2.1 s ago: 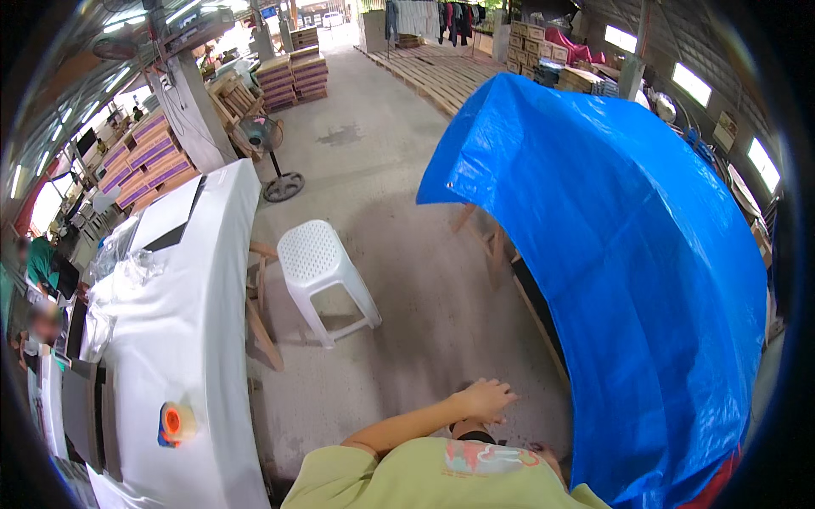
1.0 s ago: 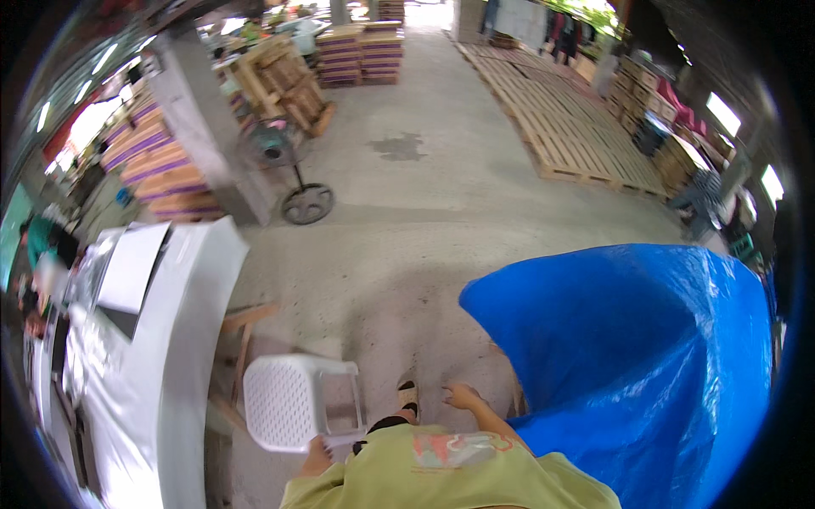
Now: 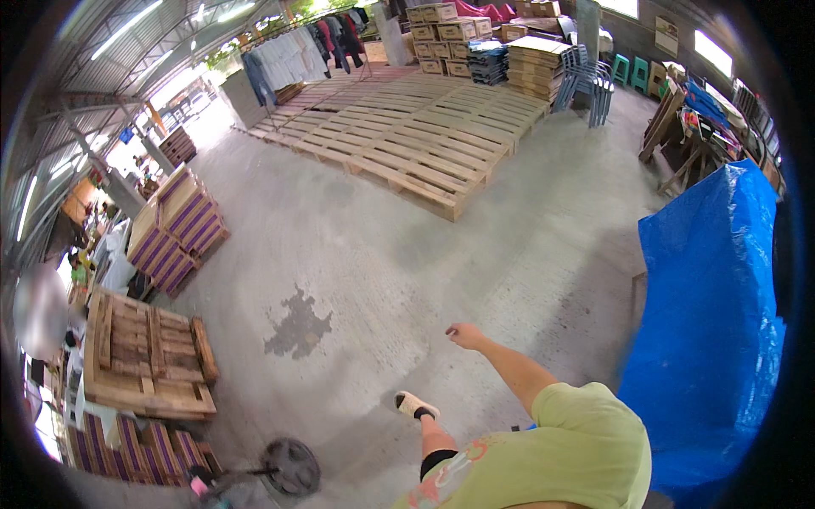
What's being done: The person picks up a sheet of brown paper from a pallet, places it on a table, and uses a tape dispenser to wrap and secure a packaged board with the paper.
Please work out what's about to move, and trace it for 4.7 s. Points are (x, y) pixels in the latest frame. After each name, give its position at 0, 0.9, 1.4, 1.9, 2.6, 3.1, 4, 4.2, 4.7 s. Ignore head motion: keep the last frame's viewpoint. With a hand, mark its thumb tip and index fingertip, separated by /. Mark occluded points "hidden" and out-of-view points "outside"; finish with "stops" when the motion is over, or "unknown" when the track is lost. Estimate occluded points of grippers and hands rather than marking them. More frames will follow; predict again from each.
left hand: (383, 494)/(383, 495) (296, 281)/(298, 285) (235, 308)/(239, 313) (242, 184)/(243, 186) (219, 213)/(220, 218) (217, 156)/(218, 158) (211, 155)/(211, 157) (212, 141)/(212, 142) (205, 160)/(206, 162)
right hand: (449, 338)/(446, 333) (390, 271)/(395, 278) (276, 197)/(278, 199) (303, 190)/(306, 193) (236, 165)/(238, 166) (257, 154)/(259, 156) (241, 143)/(243, 144) (244, 139)/(246, 139) (217, 133)/(217, 134)

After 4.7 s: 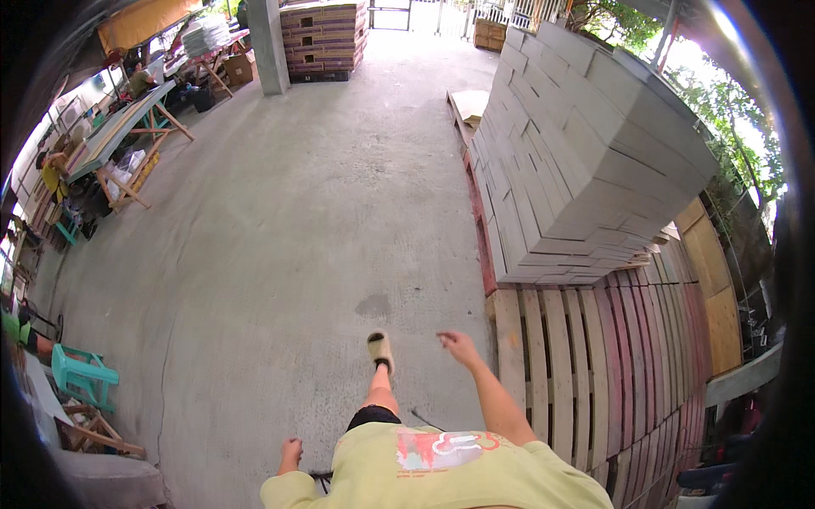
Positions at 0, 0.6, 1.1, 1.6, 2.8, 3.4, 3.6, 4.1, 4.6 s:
left hand: (301, 439)/(300, 440) (406, 163)/(403, 165) (363, 186)/(359, 192) (382, 104)/(377, 107) (408, 52)/(406, 53) (444, 54)/(445, 57) (457, 56)/(458, 58) (470, 60)/(472, 62) (473, 61)/(475, 63)
right hand: (441, 339)/(438, 336) (502, 303)/(503, 310) (459, 132)/(458, 134) (461, 138)/(460, 141) (442, 81)/(443, 85) (459, 70)/(458, 74) (476, 72)/(476, 74) (489, 92)/(495, 95) (489, 98)/(496, 101)

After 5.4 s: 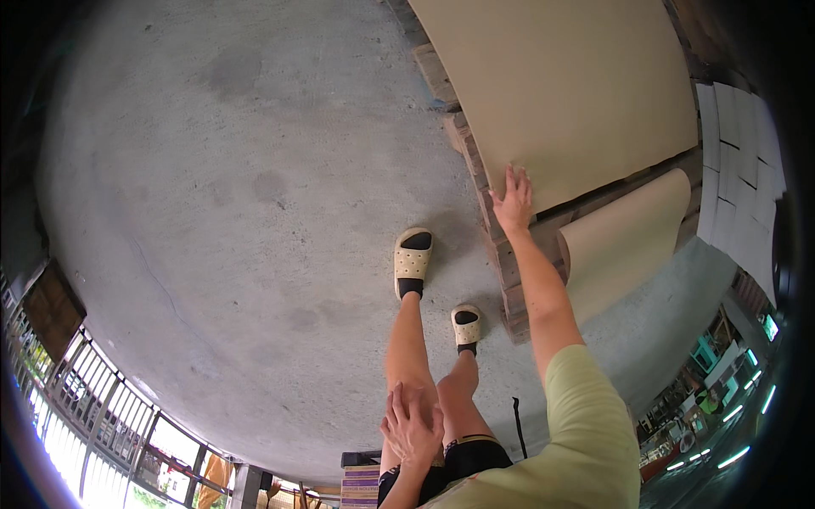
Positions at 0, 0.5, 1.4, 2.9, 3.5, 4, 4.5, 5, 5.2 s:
bunch of large brown paper sheets: (570, 83) (550, 86) (555, 77) hidden hidden hidden outside (689, 494) (702, 474)
right hand: (494, 191)/(509, 165) (497, 190)/(513, 166) (522, 180)/(534, 181) unknown

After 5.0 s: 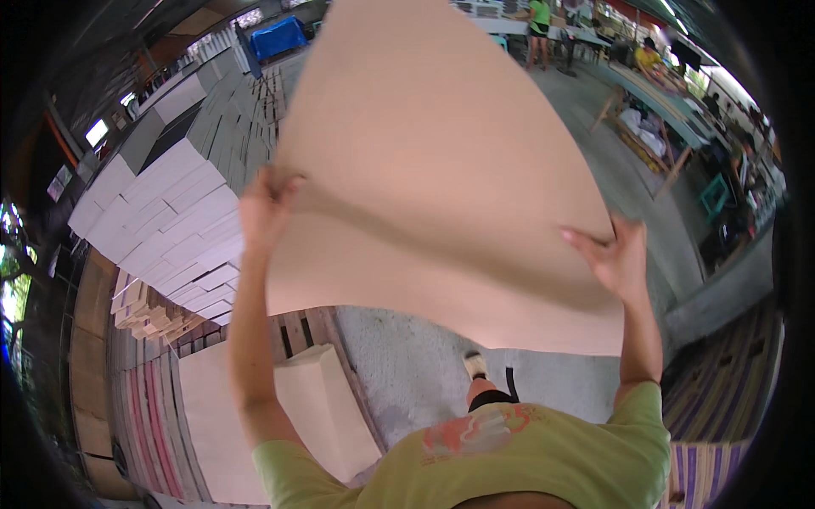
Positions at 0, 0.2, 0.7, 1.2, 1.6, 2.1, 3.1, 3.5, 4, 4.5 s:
bunch of large brown paper sheets: (439, 204) (443, 165) (466, 119) (414, 75) (370, 53) (339, 34) (313, 28) stops
left hand: (299, 179)/(280, 181) (363, 172)/(349, 158) (360, 315)/(349, 322) (372, 120)/(375, 107) (356, 70)/(349, 65) (326, 35)/(324, 35) (305, 30)/(303, 30) stops
right hand: (569, 231)/(582, 217) (527, 176)/(539, 171) (491, 85)/(494, 82) (432, 46)/(436, 45) (384, 35)/(389, 33) (355, 26)/(358, 23) (324, 24)/(326, 23) (322, 24)/(324, 23) stops

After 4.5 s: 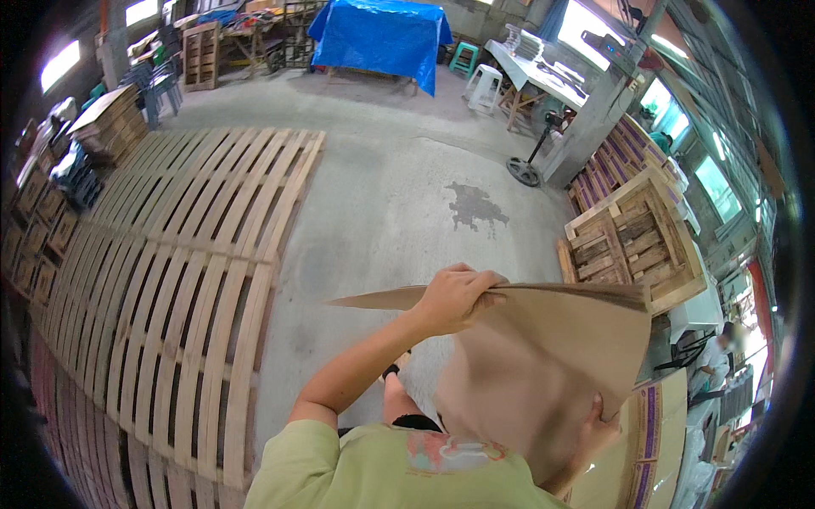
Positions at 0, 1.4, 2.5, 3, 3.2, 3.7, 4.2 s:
bunch of large brown paper sheets: (541, 363) (507, 78) (495, 48) (493, 37) (492, 32) (499, 31) (509, 34)
left hand: (498, 299)/(500, 284) (488, 67)/(488, 65) (487, 39)/(488, 38) (486, 31)/(487, 30) (486, 26)/(486, 26) (495, 22)/(495, 22) (505, 28)/(506, 29)
right hand: (598, 396)/(618, 389) (532, 89)/(537, 90) (511, 54)/(516, 55) (506, 40)/(510, 41) (506, 34)/(509, 33) (518, 22)/(520, 22) (527, 31)/(527, 29)

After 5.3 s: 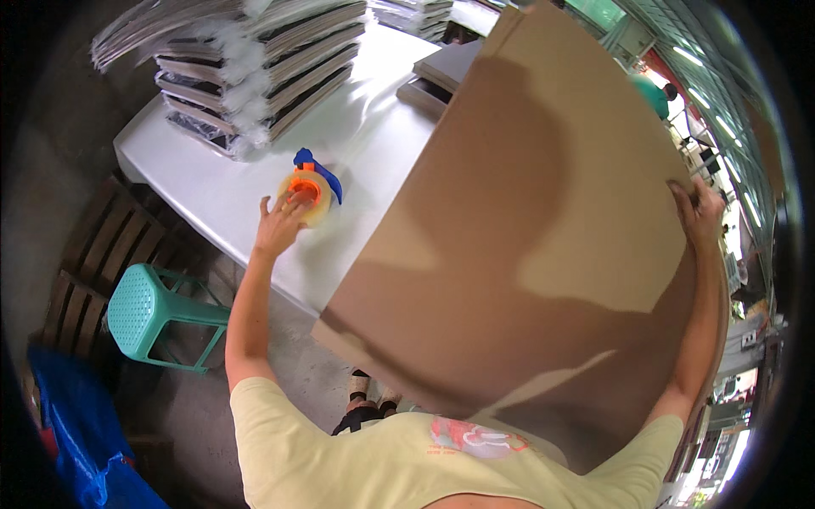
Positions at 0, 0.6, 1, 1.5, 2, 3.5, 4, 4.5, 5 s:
bunch of large brown paper sheets: (528, 248) (420, 249) (434, 282) (473, 315) (484, 361) (499, 343) (474, 331) (442, 314) (391, 253)
orange and blue tape dispenser: (307, 193) (296, 181) stops
left hand: (306, 224)/(311, 202) (253, 326)/(231, 324) (270, 351)/(281, 348) (266, 366)/(275, 363) (249, 354)/(261, 353) (326, 332)/(329, 325) (301, 332)/(306, 323) (228, 296)/(233, 287) (248, 293)/(260, 291)
right hand: (674, 186)/(686, 182) (499, 147)/(518, 151) (471, 191)/(483, 178) (574, 440)/(589, 445) (547, 486)/(554, 488) (578, 450)/(581, 449) (544, 442)/(535, 433) (551, 432)/(557, 428) (405, 155)/(409, 152)

